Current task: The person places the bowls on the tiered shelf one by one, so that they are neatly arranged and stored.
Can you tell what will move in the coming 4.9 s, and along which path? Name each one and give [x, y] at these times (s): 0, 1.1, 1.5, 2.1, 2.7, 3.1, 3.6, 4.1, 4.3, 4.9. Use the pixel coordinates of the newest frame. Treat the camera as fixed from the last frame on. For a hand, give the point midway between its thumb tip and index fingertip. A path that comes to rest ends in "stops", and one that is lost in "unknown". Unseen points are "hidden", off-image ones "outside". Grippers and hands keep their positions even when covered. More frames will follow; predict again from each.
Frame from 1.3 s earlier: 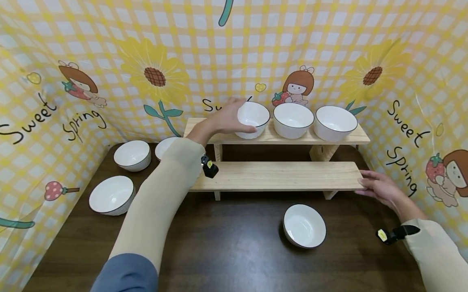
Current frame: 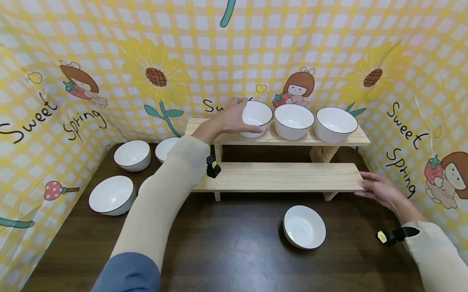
left hand: [247, 113] [247, 127] [249, 145] [254, 165] [266, 187] [276, 200] [292, 216] [299, 225] stops

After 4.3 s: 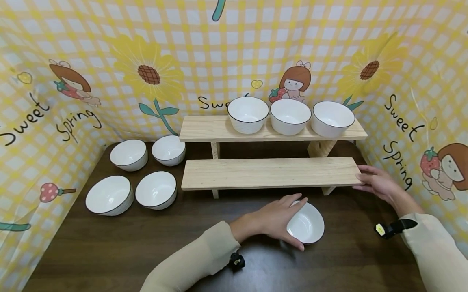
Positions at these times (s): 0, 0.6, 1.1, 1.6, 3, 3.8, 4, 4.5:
white bowl with dark rim: [303, 223] [303, 223] [304, 224] [303, 225] [270, 212] [240, 189] [233, 183] [215, 164]
left hand: [298, 220] [298, 222] [298, 222] [298, 223] [265, 209] [235, 186] [228, 180] [212, 161]

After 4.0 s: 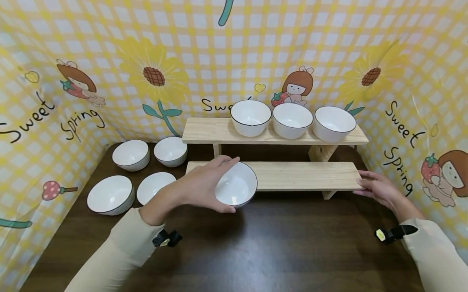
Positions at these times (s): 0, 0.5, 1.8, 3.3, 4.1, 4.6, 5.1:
white bowl with dark rim: [235, 184] [218, 166] [205, 124] [210, 119] stops
left hand: [230, 182] [214, 163] [200, 120] [206, 114] [207, 113] [206, 111] [198, 123]

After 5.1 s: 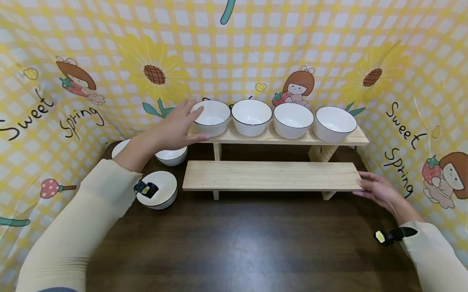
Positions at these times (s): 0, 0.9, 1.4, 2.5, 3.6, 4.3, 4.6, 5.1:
white bowl with dark rim: [107, 194] [107, 194] [107, 194] [107, 194] [111, 190] stops
left hand: [199, 122] [161, 153] [134, 166] [100, 187] [105, 187] [109, 188] [108, 188] [104, 188]

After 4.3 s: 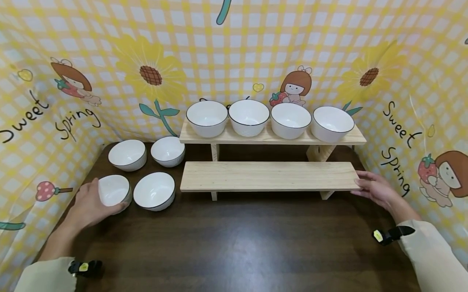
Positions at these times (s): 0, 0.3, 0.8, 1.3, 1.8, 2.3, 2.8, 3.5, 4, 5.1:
white bowl with dark rim: [112, 194] [111, 195] [107, 193] [103, 191] [109, 187] [122, 183] [140, 180] [160, 180] [175, 179] [209, 182]
left hand: [106, 190] [106, 190] [101, 190] [98, 189] [103, 185] [116, 181] [133, 178] [154, 177] [167, 177] [202, 179]

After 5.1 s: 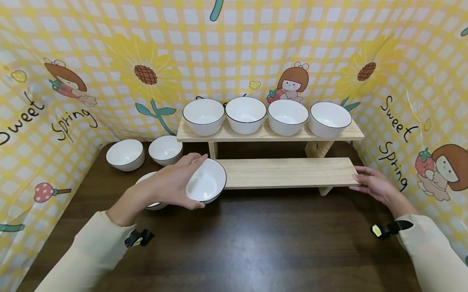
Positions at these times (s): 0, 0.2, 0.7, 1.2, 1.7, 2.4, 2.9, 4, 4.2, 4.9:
white bowl with dark rim: [205, 181] [213, 180] [238, 179] [265, 175] [287, 172] [315, 171] [336, 170] stops
left hand: [200, 177] [207, 178] [231, 176] [258, 172] [278, 169] [304, 168] [324, 168] [325, 166] stops

